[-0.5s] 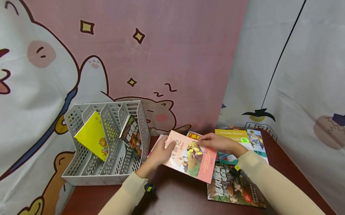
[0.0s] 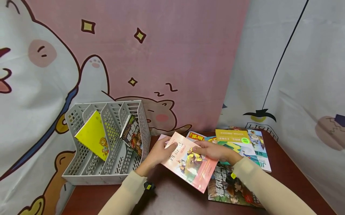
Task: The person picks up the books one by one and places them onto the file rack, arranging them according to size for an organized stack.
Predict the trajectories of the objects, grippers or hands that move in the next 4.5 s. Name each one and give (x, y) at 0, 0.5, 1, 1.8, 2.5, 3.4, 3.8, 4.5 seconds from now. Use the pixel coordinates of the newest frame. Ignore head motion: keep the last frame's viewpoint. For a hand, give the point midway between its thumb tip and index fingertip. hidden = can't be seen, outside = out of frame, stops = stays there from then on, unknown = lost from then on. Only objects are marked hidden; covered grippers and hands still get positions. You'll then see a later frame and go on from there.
pink Journey to the West book: (189, 162) (187, 148) (182, 147) (168, 145) (139, 142) (120, 144) (110, 144) (92, 141)
left hand: (179, 143) (172, 133) (179, 129) (167, 131) (136, 127) (113, 130) (103, 130) (84, 126)
right hand: (192, 147) (196, 137) (193, 140) (181, 151) (159, 161) (142, 162) stops

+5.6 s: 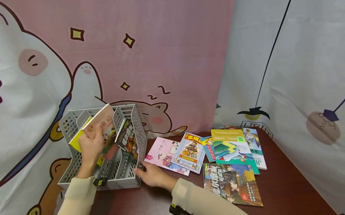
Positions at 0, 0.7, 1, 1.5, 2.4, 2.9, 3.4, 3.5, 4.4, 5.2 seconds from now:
pink Journey to the West book: (102, 134) (111, 135) (112, 137) (113, 139) (109, 141) stops
dark cartoon detective book: (231, 183) (231, 183) (231, 183) (231, 183) (231, 183) (231, 183) (231, 183) (231, 183) (231, 184) (227, 170)
left hand: (101, 123) (112, 134) (115, 129) (117, 130) (121, 124) (156, 134) (194, 156) (201, 164) (208, 181) (203, 165)
right hand: (138, 165) (138, 166) (138, 166) (138, 166) (152, 166) (174, 155) (221, 153) (233, 156) (255, 182) (246, 159)

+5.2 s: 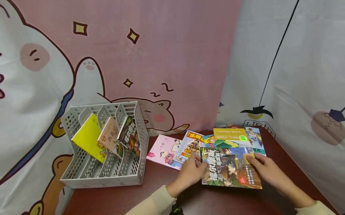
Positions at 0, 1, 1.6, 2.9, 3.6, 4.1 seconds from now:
dark cartoon detective book: (230, 168) (186, 150) (189, 161) (182, 148) (172, 147) (152, 142)
left hand: (206, 164) (169, 142) (178, 141) (170, 134) (169, 130) (150, 126)
right hand: (249, 158) (205, 137) (201, 149) (195, 143) (185, 147) (170, 155)

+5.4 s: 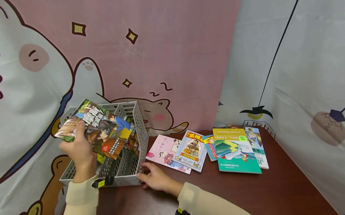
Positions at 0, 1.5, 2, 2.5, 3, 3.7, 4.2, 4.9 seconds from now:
dark cartoon detective book: (97, 129) (128, 128) (133, 135) (133, 135) (129, 137) stops
left hand: (76, 122) (129, 124) (135, 125) (134, 125) (144, 129) (171, 141) (200, 147) (222, 161)
right hand: (139, 173) (139, 171) (138, 171) (139, 171) (140, 171) (169, 157) (203, 145) (254, 152)

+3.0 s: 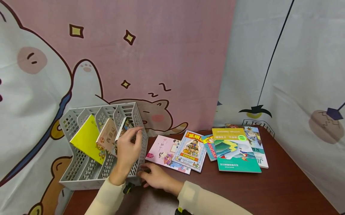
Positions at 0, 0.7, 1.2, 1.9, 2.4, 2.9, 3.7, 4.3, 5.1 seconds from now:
teal and yellow book: (235, 149) (235, 149) (235, 149) (235, 149) (236, 149) (236, 146) (201, 139) (185, 145) (193, 159)
left hand: (143, 130) (170, 141) (199, 147) (221, 161) (223, 156) (224, 152) (190, 140) (175, 144) (184, 150)
right hand: (140, 171) (168, 157) (202, 145) (253, 151) (254, 151) (255, 142) (215, 138) (201, 142) (206, 139)

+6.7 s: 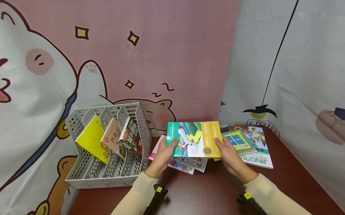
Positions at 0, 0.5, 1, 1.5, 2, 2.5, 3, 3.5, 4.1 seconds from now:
teal and yellow book: (195, 139) (194, 142) (197, 151) (197, 152) (194, 143) (185, 147) (184, 146) (179, 144) (165, 142)
left hand: (179, 137) (177, 139) (183, 142) (181, 142) (176, 131) (174, 127) (174, 127) (171, 126) (159, 127)
right hand: (217, 137) (217, 134) (211, 139) (210, 141) (213, 138) (203, 148) (202, 147) (196, 147) (187, 156)

